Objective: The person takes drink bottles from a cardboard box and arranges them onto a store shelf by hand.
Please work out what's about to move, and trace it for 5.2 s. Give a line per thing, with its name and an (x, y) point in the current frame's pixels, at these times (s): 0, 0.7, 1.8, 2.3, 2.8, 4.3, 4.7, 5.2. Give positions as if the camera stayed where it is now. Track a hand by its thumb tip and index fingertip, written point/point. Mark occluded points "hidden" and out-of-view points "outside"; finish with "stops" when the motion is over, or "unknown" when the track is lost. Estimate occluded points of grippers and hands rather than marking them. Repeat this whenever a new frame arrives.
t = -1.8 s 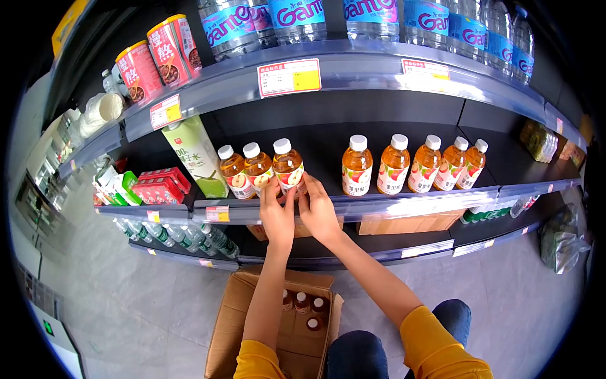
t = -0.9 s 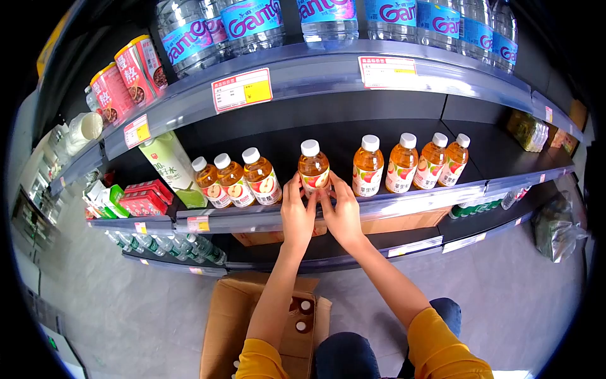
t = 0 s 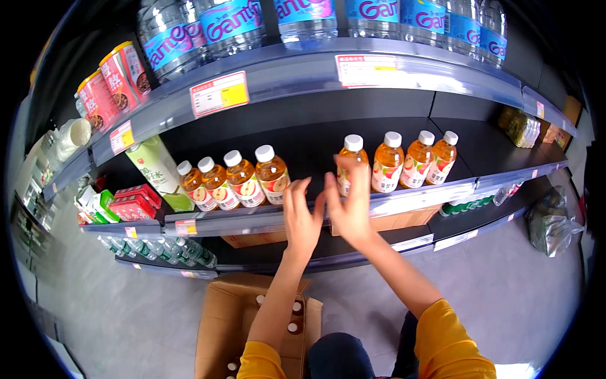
apple vinegar bottle with white cap: (352, 165) (340, 166) (304, 173) stops
apple vinegar bottle with white cap: (388, 164) (388, 164) (388, 164) (384, 162) (350, 165) (335, 168) stops
apple vinegar bottle with white cap: (418, 160) (418, 160) (418, 160) (418, 160) (418, 160) (410, 158) (383, 161) (369, 162)
left hand: (320, 196)/(308, 179) (339, 190)/(326, 170) (376, 192)/(359, 164) (383, 182)/(369, 159) (353, 187)/(334, 167) (411, 178)/(396, 156) (383, 181)/(368, 160) (367, 187)/(358, 168)
right hand: (332, 178)/(340, 159) (345, 186)/(358, 164) (392, 179)/(409, 164) (392, 183)/(402, 163) (361, 185)/(368, 164) (421, 176)/(425, 163) (395, 179)/(401, 162) (379, 185)/(387, 165)

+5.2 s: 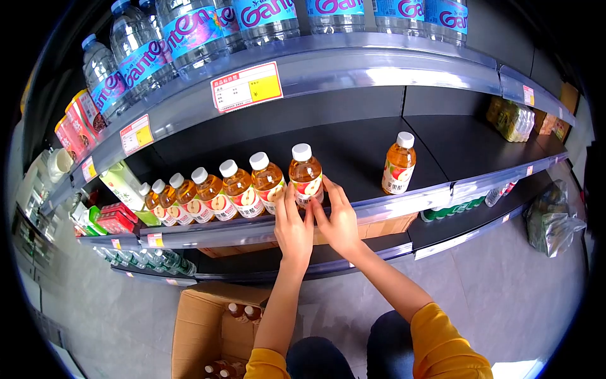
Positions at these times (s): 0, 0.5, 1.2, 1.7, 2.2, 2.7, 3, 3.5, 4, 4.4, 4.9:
apple vinegar bottle with white cap: (399, 164) (399, 164) (375, 165) (340, 171) (335, 174) stops
apple vinegar bottle with white cap: (236, 311) (236, 311) (236, 311) (236, 311) (236, 311) (233, 312) (231, 312) (242, 311) (221, 316) (196, 311) (262, 268)
left hand: (307, 202)/(291, 184) (393, 192)/(381, 167) (373, 189)/(360, 168) (337, 200)/(326, 185) (237, 259)/(220, 249) (217, 332)/(205, 323) (240, 327)/(224, 316) (245, 319)/(232, 306) (229, 324)/(216, 315) (204, 318)/(192, 309) (275, 281)/(252, 262)
right hand: (315, 201)/(326, 178) (412, 181)/(431, 161) (380, 188)/(393, 167) (345, 198)/(360, 172) (254, 253)/(250, 226) (203, 321)/(197, 311) (239, 319)/(241, 314) (234, 318)/(243, 312) (217, 322)/(230, 309) (194, 319)/(204, 303) (266, 289)/(277, 255)

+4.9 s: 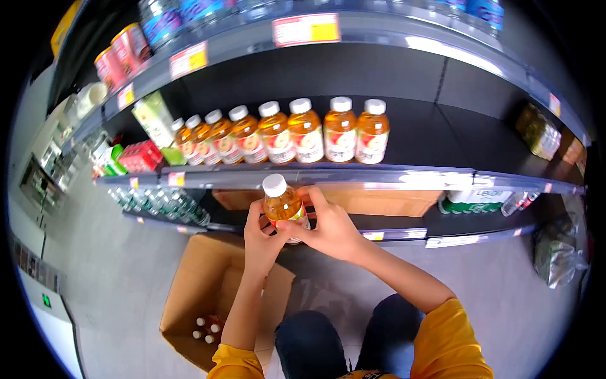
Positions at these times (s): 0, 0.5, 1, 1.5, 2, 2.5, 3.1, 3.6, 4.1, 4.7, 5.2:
apple vinegar bottle with white cap: (284, 208) (409, 154) (411, 127) (407, 136) (404, 134) (400, 135) stops
apple vinegar bottle with white cap: (255, 270) (255, 270) (255, 270) (255, 270) (255, 270) (255, 270) (255, 270) (255, 270) (251, 277) (252, 277) (227, 270)
left hand: (294, 224)/(275, 202) (415, 176)/(394, 149) (412, 148)/(393, 115) (400, 165)/(388, 127) (405, 175)/(390, 139) (404, 179)/(389, 146) (340, 194)/(318, 161) (202, 268)/(191, 256) (260, 282)/(250, 268) (262, 280)/(254, 271) (238, 277)/(230, 268)
right hand: (284, 228)/(301, 196) (408, 170)/(418, 144) (413, 137)/(420, 116) (408, 146)/(411, 123) (408, 141)/(406, 125) (401, 152)/(410, 132) (329, 168)/(343, 137) (197, 259)/(197, 244) (255, 276)/(254, 270) (255, 276)/(249, 269) (227, 278)/(234, 263)

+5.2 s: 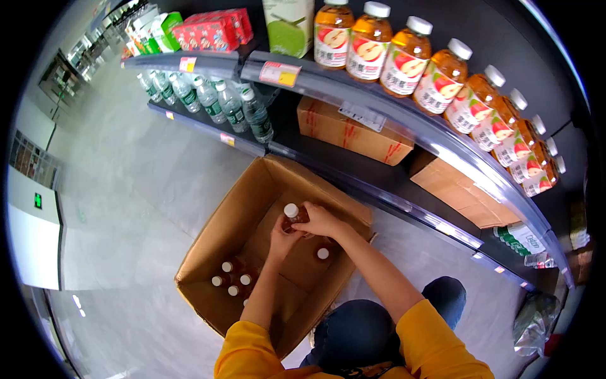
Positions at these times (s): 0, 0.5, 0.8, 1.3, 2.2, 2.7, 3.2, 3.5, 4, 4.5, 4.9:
apple vinegar bottle with white cap: (295, 218) (381, 182) (481, 175) (549, 190) (568, 203) (551, 188) stops
left hand: (304, 228)/(294, 213) (376, 198)/(360, 161) (469, 198)/(452, 144) (534, 208)/(525, 158) (562, 220)/(567, 188) (537, 215)/(542, 182) (546, 232)/(550, 211) (448, 361)/(446, 353) outside/(426, 372) outside/(422, 378) outside
right hand: (292, 228)/(302, 207) (391, 204)/(387, 164) (478, 204)/(482, 150) (542, 228)/(553, 179) (558, 218)/(568, 201) (542, 202)/(553, 184) (546, 211)/(563, 192) (516, 285)/(516, 275) outside/(430, 377) outside outside

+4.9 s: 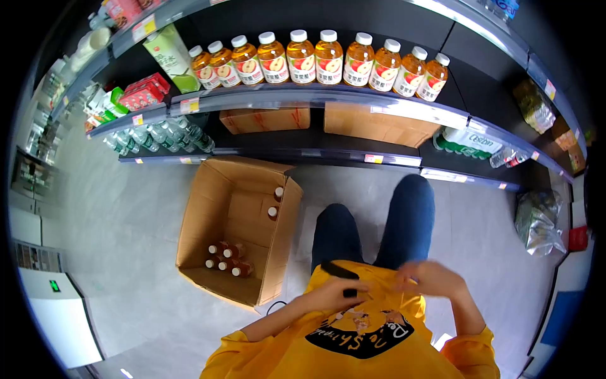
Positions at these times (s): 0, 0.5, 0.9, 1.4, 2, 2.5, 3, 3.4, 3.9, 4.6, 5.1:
apple vinegar bottle with white cap: (232, 252) (232, 252) (232, 252) (232, 252) (233, 252) (212, 225) (282, 179) (317, 123) hidden hidden hidden
left hand: (358, 299)/(369, 288) (240, 243)/(222, 227) (206, 243)/(201, 243) (216, 251)/(215, 256) (226, 247)/(228, 247) (199, 223)/(204, 216) (269, 183)/(273, 164) (303, 145)/(300, 116) unknown
right hand: (398, 286)/(397, 282) (270, 242)/(265, 223) (236, 235)/(225, 220) (230, 244)/(217, 231) (243, 249)/(231, 246) (215, 234)/(205, 217) (282, 203)/(279, 165) (321, 146)/(319, 84) unknown

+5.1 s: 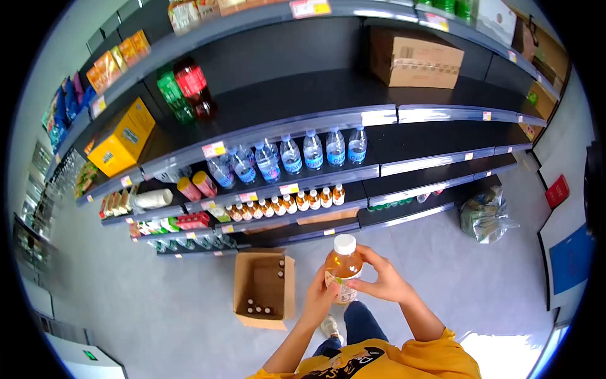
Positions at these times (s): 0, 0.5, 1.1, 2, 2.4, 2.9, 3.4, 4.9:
apple vinegar bottle with white cap: (343, 270) (330, 212) (332, 224) (347, 242) (356, 236) (359, 213) (354, 190) (346, 196)
left hand: (338, 282)/(333, 259) (318, 217)/(324, 216) (329, 231)/(325, 223) (348, 249)/(340, 239) (356, 244)/(351, 232) (359, 220)/(353, 208) (359, 202)/(349, 192) (321, 228)/(316, 220)
right hand: (347, 285)/(350, 246) (335, 219)/(332, 198) (332, 233)/(337, 216) (344, 248)/(350, 235) (353, 241)/(361, 231) (356, 218)/(364, 204) (350, 193)/(356, 183) (339, 212)/(342, 202)

